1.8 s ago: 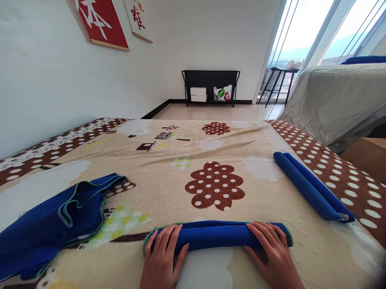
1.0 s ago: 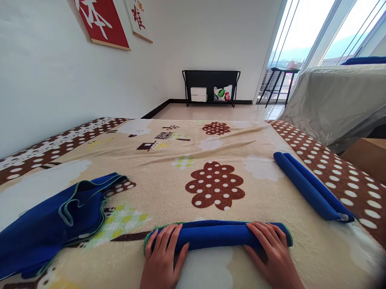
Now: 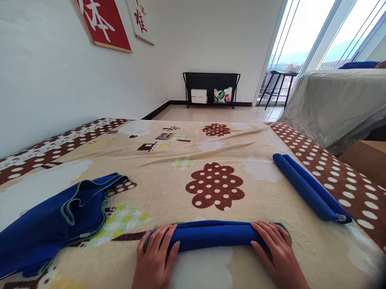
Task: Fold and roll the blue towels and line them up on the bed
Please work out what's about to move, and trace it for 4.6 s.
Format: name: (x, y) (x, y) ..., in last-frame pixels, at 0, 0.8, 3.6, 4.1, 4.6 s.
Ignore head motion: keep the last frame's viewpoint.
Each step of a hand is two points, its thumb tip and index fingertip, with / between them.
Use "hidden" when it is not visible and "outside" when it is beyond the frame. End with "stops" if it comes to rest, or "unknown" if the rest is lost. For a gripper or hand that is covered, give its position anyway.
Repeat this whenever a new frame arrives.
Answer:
rolled blue towel with green trim: (216, 234) (217, 233) hidden hidden (304, 123)
left hand: (175, 244)/(177, 227) (218, 243)/(221, 224) (246, 268)/(240, 244) (248, 269)/(241, 250) (243, 266)/(238, 249)
right hand: (254, 244)/(252, 225) (230, 242)/(226, 224) unknown

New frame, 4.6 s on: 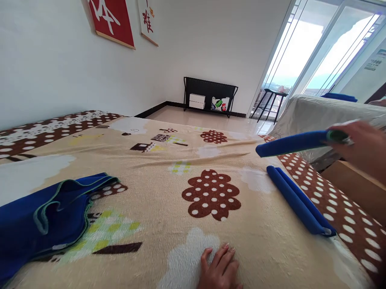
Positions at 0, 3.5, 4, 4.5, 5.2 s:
rolled blue towel with green trim: (302, 142) (286, 197) stops
blue towel with green trim: (48, 218) (175, 248) (181, 243) (208, 238) (207, 234)
left hand: (241, 283)/(236, 263) (224, 269)/(226, 275) (223, 274)/(228, 282) (264, 285)/(262, 265) (256, 273)/(268, 263)
right hand: (332, 140)/(337, 136) (247, 271)/(249, 263) (240, 266)/(245, 251) (266, 224)/(261, 226) (261, 234)/(263, 240)

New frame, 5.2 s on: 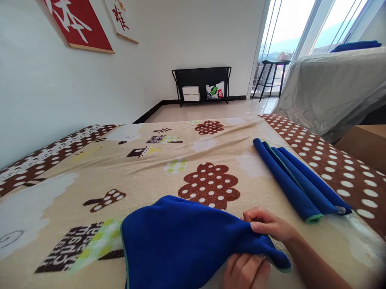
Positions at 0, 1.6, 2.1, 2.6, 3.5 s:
blue towel with green trim: (184, 239) (236, 209) (234, 209) (227, 211) (236, 214)
crumpled blue towel: hidden (138, 229) (93, 233) (27, 238) (27, 238)
left hand: (252, 266)/(264, 255) (146, 248)/(155, 222) unknown
right hand: (252, 227)/(258, 232) (297, 179)/(298, 178) (297, 181)/(296, 180) (276, 186)/(282, 182) (206, 203)/(214, 200)

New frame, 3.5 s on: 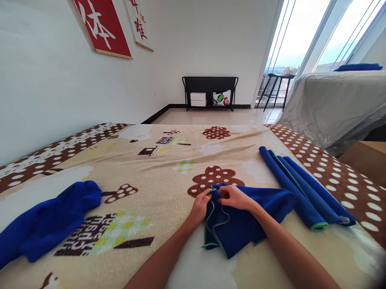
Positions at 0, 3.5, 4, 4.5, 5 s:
blue towel with green trim: (244, 215) (211, 237) (209, 229) (207, 225) (205, 223)
left hand: (211, 195)/(213, 191) (118, 215)/(118, 205) (156, 194)/(155, 191) (151, 192)/(146, 190) (150, 187)/(144, 185)
right hand: (216, 202)/(223, 200) (297, 216)/(294, 206) (250, 175)/(249, 168) (251, 174)/(249, 168) (257, 173)/(256, 166)

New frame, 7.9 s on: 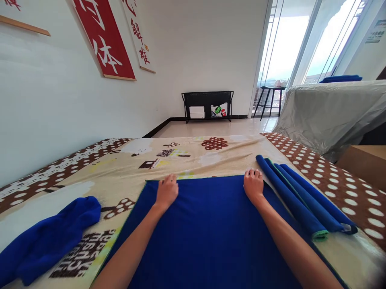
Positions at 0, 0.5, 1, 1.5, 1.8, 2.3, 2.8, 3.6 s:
left hand: (176, 184)/(178, 175) (215, 190)/(214, 178) (180, 189)/(180, 180) (161, 188)/(159, 180) (174, 186)/(176, 176) (209, 189)/(210, 180) (210, 189)/(210, 180) (176, 189)/(173, 181)
right hand: (246, 178)/(244, 169) (217, 185)/(215, 177) (239, 183)/(239, 176) (249, 180)/(250, 174) (241, 178)/(240, 171) (212, 187)/(209, 179) (214, 187)/(210, 180) (250, 182)/(248, 176)

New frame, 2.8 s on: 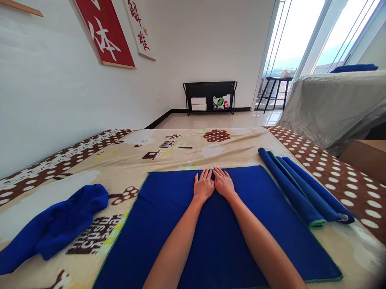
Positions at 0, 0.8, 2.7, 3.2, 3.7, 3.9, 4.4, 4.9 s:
left hand: (212, 180)/(212, 171) (179, 179)/(176, 171) unknown
right hand: (216, 177)/(212, 171) (252, 173)/(250, 167) unknown

